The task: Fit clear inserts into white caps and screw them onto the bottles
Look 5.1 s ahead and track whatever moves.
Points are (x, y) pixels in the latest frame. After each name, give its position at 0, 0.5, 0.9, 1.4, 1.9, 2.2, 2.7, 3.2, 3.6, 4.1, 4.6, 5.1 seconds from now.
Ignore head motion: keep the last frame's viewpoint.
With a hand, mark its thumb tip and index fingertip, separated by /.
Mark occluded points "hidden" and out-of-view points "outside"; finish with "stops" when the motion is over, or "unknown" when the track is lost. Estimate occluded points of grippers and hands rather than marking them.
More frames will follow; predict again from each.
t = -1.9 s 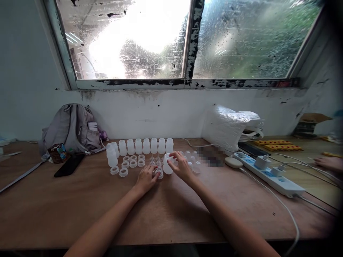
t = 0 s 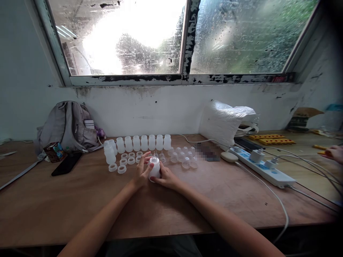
white screw ring with clear teat: (154, 161) (154, 163) (155, 164) (153, 165) (152, 163) (147, 162) (148, 165) (148, 163) (146, 156) (149, 156) (151, 156) (161, 165)
clear dome cover: (174, 159) (174, 159) (174, 159) (174, 159) (174, 159) (174, 159) (174, 159) (174, 159) (174, 159) (174, 159) (171, 162) (171, 153)
left hand: (153, 164)/(151, 153) (151, 163)/(153, 157) (151, 164)/(154, 159) (154, 166)/(152, 157) (152, 163)/(152, 155) (147, 158)/(149, 160) (149, 161)/(151, 162) (148, 161)/(151, 160) (151, 163)/(153, 160) (151, 163)/(151, 158) (150, 163)/(152, 161) (156, 170)/(156, 165)
right hand: (153, 179)/(153, 162) (153, 181)/(152, 162) (152, 181)/(152, 163) (152, 181)/(152, 164) (153, 179)/(153, 163) (154, 172)/(156, 162) (158, 166)/(157, 174) (160, 164)/(154, 170) (157, 165)/(151, 165) (177, 155)/(174, 152) (171, 158)/(171, 156) (177, 149)/(175, 150)

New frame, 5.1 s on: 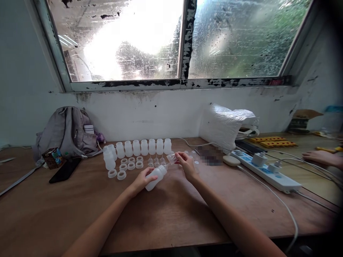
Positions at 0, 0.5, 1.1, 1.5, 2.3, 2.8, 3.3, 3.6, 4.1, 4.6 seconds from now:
frosted white baby bottle: (153, 180) (153, 177) (152, 176) (151, 176) (148, 176) (149, 176) (150, 174) (150, 173) (156, 169) (180, 140)
white screw ring with clear teat: (162, 171) (163, 170) (163, 168) (162, 170) (159, 172) (160, 171) (159, 168) (159, 167) (163, 160) (183, 132)
clear dome cover: (171, 158) (169, 163) (167, 166) (166, 168) (163, 171) (164, 170) (163, 166) (162, 166) (166, 157) (184, 130)
left hand: (157, 176)/(157, 170) (155, 173)/(155, 169) (155, 172)/(155, 168) (154, 171)/(155, 169) (142, 168)/(145, 173) (143, 169)/(147, 173) (145, 169)/(149, 170) (145, 169)/(150, 169) (149, 168)/(151, 162) (140, 169)/(140, 165)
right hand: (178, 154)/(176, 155) (174, 157)/(171, 158) (171, 160)/(169, 162) (170, 161)/(168, 164) (167, 169)/(168, 169) (168, 168)/(167, 167) (168, 164)/(164, 162) (167, 164)/(162, 160) (170, 156)/(167, 151) (183, 129)/(186, 127)

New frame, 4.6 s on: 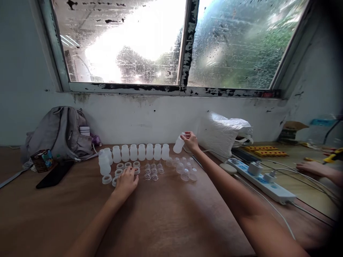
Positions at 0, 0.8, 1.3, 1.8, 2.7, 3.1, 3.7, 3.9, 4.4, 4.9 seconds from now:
white screw ring: (115, 181) hidden hidden (136, 180) (153, 182) (152, 186) (154, 186) (153, 182) stops
clear silicone teat: (155, 176) (155, 176) (155, 176) (156, 177) (155, 180) (154, 182) (154, 183) (153, 180) stops
left hand: (137, 175)/(137, 171) (127, 180)/(129, 175) (125, 180)/(125, 174) (139, 180)/(138, 177) (155, 185)/(154, 177) (157, 190)/(154, 183) (152, 181)/(154, 182) (150, 176)/(152, 178) (153, 183)/(153, 175) (152, 183)/(154, 177)
right hand: (182, 135)/(185, 133) (179, 143)/(182, 140) (178, 144)/(181, 137) (157, 180)/(156, 175) (157, 186)/(153, 176) (163, 184)/(155, 178) (161, 184)/(154, 178) (157, 183)/(153, 179) stops

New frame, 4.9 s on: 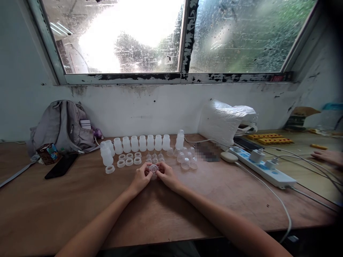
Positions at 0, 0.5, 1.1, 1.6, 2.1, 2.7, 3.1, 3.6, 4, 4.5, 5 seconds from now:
right hand: (157, 171)/(155, 169) (156, 171)/(156, 169) (157, 171)/(157, 169) (157, 167)/(155, 168) (157, 167)/(156, 171) (156, 169)/(157, 171) (157, 172)/(155, 169) (157, 170)/(155, 170) (158, 168)/(156, 163) (158, 166)/(157, 168) (159, 163)/(159, 168)

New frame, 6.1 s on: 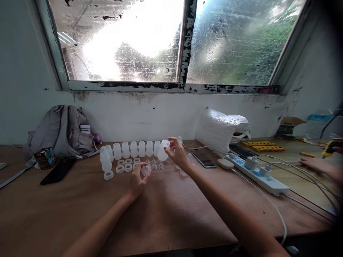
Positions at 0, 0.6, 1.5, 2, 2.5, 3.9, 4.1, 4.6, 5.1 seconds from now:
white screw ring: (146, 171) (149, 169) (153, 171) (155, 167) (158, 167) (159, 173) (160, 174) (158, 172) (162, 174)
clear silicone teat: (147, 168) (151, 165) (154, 167) (157, 164) (161, 165) (163, 172) (163, 172) (162, 171) hidden
frosted white baby bottle: (163, 151) (150, 181) (153, 184) (151, 174) (150, 173) (150, 177) (151, 178) (150, 176) (153, 178)
left hand: (149, 172)/(148, 166) (150, 170)/(150, 163) (154, 176)/(154, 164) (158, 180)/(152, 168) (155, 179)/(151, 168) (153, 184)/(152, 169) (154, 185)/(154, 169) (153, 182)/(152, 168) (156, 184)/(155, 170)
right hand: (166, 148)/(168, 140) (152, 178)/(152, 165) (155, 172)/(156, 171) (161, 164)/(160, 167) (163, 164)/(160, 164) (164, 169)/(166, 171) (164, 167)/(168, 174) (163, 168)/(162, 170) (164, 165)/(168, 176)

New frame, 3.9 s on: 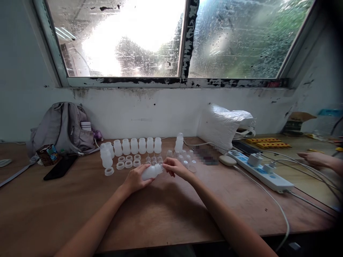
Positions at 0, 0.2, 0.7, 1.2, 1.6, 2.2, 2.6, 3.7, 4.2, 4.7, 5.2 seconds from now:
white screw ring: (159, 169) (159, 170) (157, 168) (161, 170) (161, 169) (161, 175) (162, 174) (160, 173) (157, 170) (152, 163) (153, 165)
clear silicone teat: (162, 168) (163, 168) (161, 167) hidden hidden hidden hidden hidden hidden (155, 161) (157, 162)
frosted white baby bottle: (150, 173) (150, 174) (149, 172) (152, 174) (152, 174) (150, 183) (153, 178) (154, 178) (153, 175) (145, 168) (147, 170)
left hand: (152, 180)/(152, 165) (153, 181)/(153, 166) (152, 178)/(151, 164) (155, 180)/(155, 166) (155, 180)/(155, 165) (156, 178)/(158, 179) (157, 184)/(156, 169) (159, 184)/(159, 175) (157, 180)/(154, 167) (149, 173)/(146, 162) (150, 174)/(147, 163)
right hand: (163, 165)/(165, 167) (163, 163)/(167, 171) (162, 164)/(162, 166) (163, 162)/(168, 172) (162, 163)/(167, 171) (164, 166)/(167, 175) (164, 166)/(166, 175) (160, 166)/(160, 171) (159, 165)/(157, 167) (167, 152)/(170, 151) (171, 157)/(168, 151)

